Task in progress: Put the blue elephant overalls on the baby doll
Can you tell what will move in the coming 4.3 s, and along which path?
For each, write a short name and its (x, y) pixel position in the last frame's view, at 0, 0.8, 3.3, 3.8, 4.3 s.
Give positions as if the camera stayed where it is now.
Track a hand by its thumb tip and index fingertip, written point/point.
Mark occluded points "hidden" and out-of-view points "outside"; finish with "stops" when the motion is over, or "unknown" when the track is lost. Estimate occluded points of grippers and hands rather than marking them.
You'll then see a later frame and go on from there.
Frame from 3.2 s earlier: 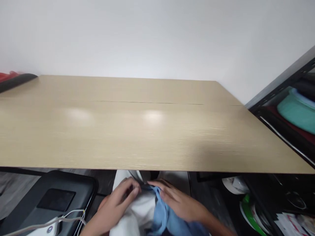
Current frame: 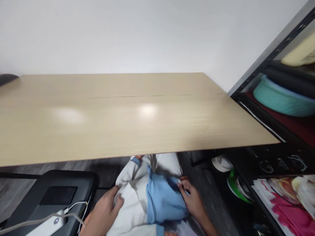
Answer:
baby doll in white clothes: (129, 210) (131, 213) (138, 207) (133, 210) (135, 210)
blue elephant overalls: (166, 199) (187, 193) (238, 176) (230, 173) (218, 169)
left hand: (120, 196)/(121, 189) (118, 194)/(122, 191) (125, 192)/(126, 186) (118, 195)/(120, 190) (121, 194)/(123, 189)
right hand: (179, 183)/(181, 191) (203, 174)/(206, 178) (273, 175)/(263, 172) unknown

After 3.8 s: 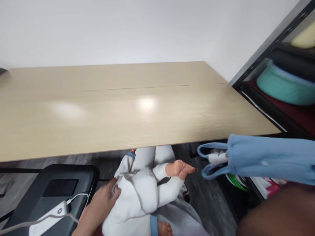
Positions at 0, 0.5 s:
blue elephant overalls: (228, 164) (216, 160)

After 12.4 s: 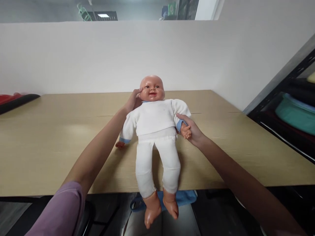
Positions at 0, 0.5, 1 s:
left hand: (142, 87)/(152, 94) (149, 96)/(156, 101) (154, 100)/(158, 105)
right hand: (174, 114)/(190, 126) (171, 119)/(184, 129) (173, 122)/(182, 130)

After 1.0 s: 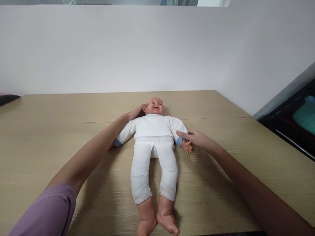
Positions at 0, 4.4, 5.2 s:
baby doll in white clothes: (153, 131) (154, 143) (154, 143)
blue elephant overalls: (166, 227) (166, 227) outside
left hand: (151, 104)/(157, 110) outside outside
right hand: (175, 132)/(185, 141) outside outside

